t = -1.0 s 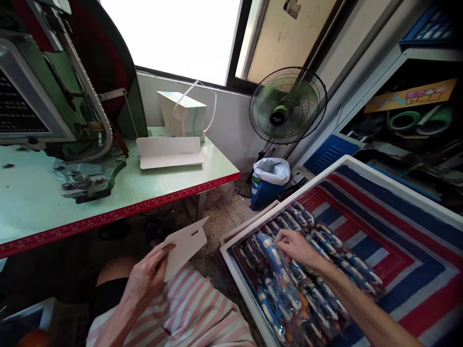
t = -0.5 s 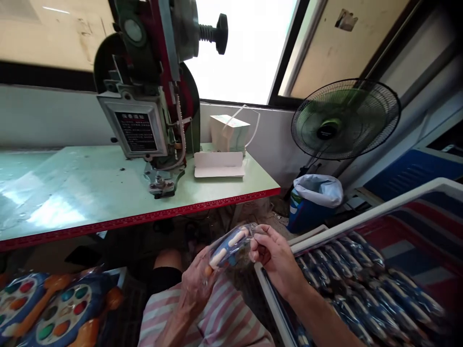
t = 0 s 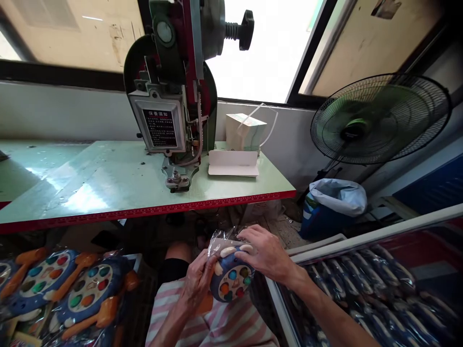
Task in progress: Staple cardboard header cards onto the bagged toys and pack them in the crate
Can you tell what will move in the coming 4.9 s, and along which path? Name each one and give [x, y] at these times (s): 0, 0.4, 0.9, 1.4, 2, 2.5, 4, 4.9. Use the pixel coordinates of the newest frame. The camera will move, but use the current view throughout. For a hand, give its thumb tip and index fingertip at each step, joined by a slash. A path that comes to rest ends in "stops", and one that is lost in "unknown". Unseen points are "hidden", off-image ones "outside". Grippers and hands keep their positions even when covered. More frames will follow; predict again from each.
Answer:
bagged blue whack-a-mole toy with orange hammer: [230, 275] [228, 279] [216, 275] [196, 275] [183, 286] [176, 287] [171, 286] [171, 289]
printed cardboard header card with white back: [223, 248] [217, 249] [212, 243] [195, 242] [181, 247] [161, 245] [156, 222] [155, 226]
left hand: [214, 258]/[225, 257] [215, 260]/[223, 260] [207, 255]/[218, 249] [162, 251]/[176, 256] [141, 264]/[156, 266] [121, 257]/[135, 255] [111, 251]/[119, 244] [106, 257]/[107, 238]
right hand: [238, 253]/[238, 243] [226, 257]/[225, 264] [218, 248]/[204, 249] [227, 233]/[225, 233] [215, 228]/[212, 231] [203, 223]/[199, 226] [196, 217]/[198, 220] [195, 218]/[194, 202]

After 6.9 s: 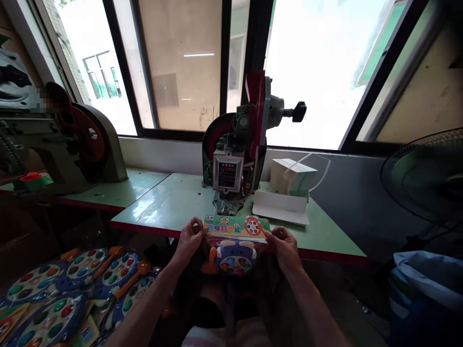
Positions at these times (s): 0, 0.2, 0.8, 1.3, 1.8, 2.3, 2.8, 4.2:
bagged blue whack-a-mole toy with orange hammer: [233, 258] [239, 255] [240, 246] [236, 245] [222, 243] [222, 243] [201, 243] [166, 295]
printed cardboard header card with white back: [236, 227] [242, 213] [244, 206] [239, 203] [223, 203] [222, 202] [203, 202] [187, 236]
left hand: [210, 227]/[201, 228] [218, 212]/[211, 211] [219, 204]/[213, 201] [214, 203]/[208, 201] [202, 202]/[194, 201] [213, 203]/[213, 209] [193, 205]/[190, 210] [96, 346]/[123, 319]
right hand: [267, 232]/[274, 234] [269, 219]/[277, 222] [267, 210]/[276, 212] [262, 207]/[270, 209] [248, 205]/[256, 207] [247, 204]/[252, 206] [225, 213]/[224, 219] [192, 253]/[195, 256]

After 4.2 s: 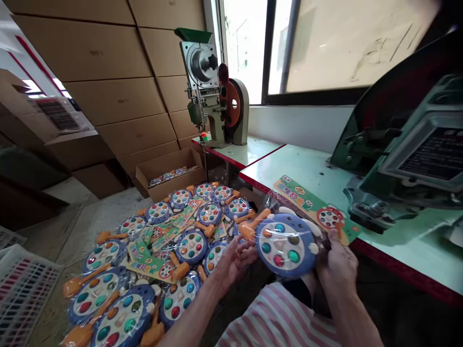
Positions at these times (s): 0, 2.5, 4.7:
right hand: [319, 227]/[316, 231] [277, 264]/[273, 263] [288, 270]/[286, 269]

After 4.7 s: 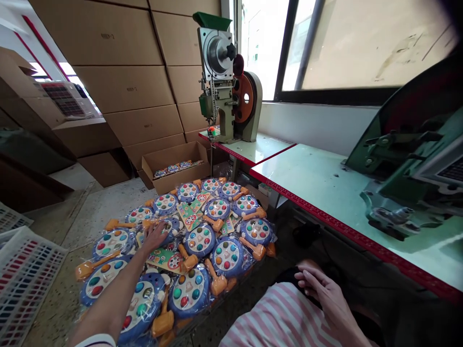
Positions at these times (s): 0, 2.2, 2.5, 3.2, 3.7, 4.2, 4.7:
right hand: [303, 269]/[298, 268] outside outside unknown

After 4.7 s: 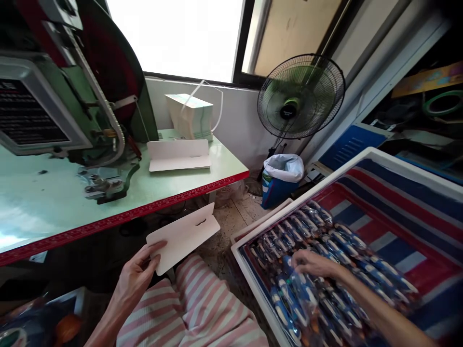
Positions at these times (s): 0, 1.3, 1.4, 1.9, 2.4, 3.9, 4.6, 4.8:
bagged blue whack-a-mole toy with orange hammer: hidden [166, 271] [166, 272] [161, 281] [141, 298] [116, 321] [105, 332] [110, 328]
printed cardboard header card with white back: [184, 237] [151, 245] [153, 248] [151, 251] [131, 257] [83, 279] [63, 263] [73, 258]
left hand: [160, 254]/[164, 246] [151, 261]/[154, 265] [151, 263]/[155, 264] [148, 267]/[156, 263] [103, 279]/[124, 282] outside/[27, 316] outside outside

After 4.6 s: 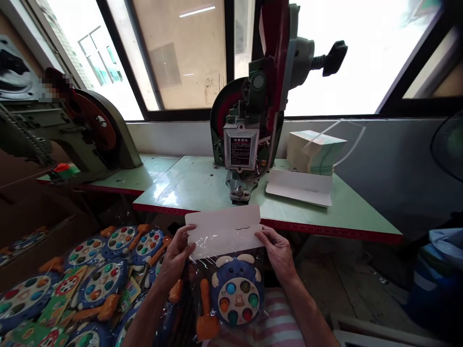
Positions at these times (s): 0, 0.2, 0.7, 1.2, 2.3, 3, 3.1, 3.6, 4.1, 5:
bagged blue whack-a-mole toy with orange hammer: [234, 294] [235, 294] [233, 294] [233, 292] [233, 293] [234, 292] [234, 292] [235, 286] [252, 233] [258, 222]
printed cardboard header card with white back: [224, 230] [226, 230] [227, 228] [225, 228] [224, 239] [227, 236] [227, 237] [229, 233] [254, 195] [258, 183]
left hand: [195, 242]/[194, 226] [196, 240]/[190, 225] [194, 240]/[198, 234] [194, 240]/[197, 235] [191, 243]/[195, 243] [196, 246]/[199, 238] [196, 246]/[199, 238] [200, 241]/[197, 239] [228, 195]/[222, 197] [234, 181]/[225, 181]
right hand: [258, 233]/[256, 237] [258, 235]/[257, 239] [260, 234]/[261, 238] [261, 231]/[264, 236] [261, 237]/[257, 237] [258, 236]/[260, 233] [258, 237]/[260, 233] [262, 233]/[269, 232] [283, 198]/[292, 200] [284, 184]/[294, 185]

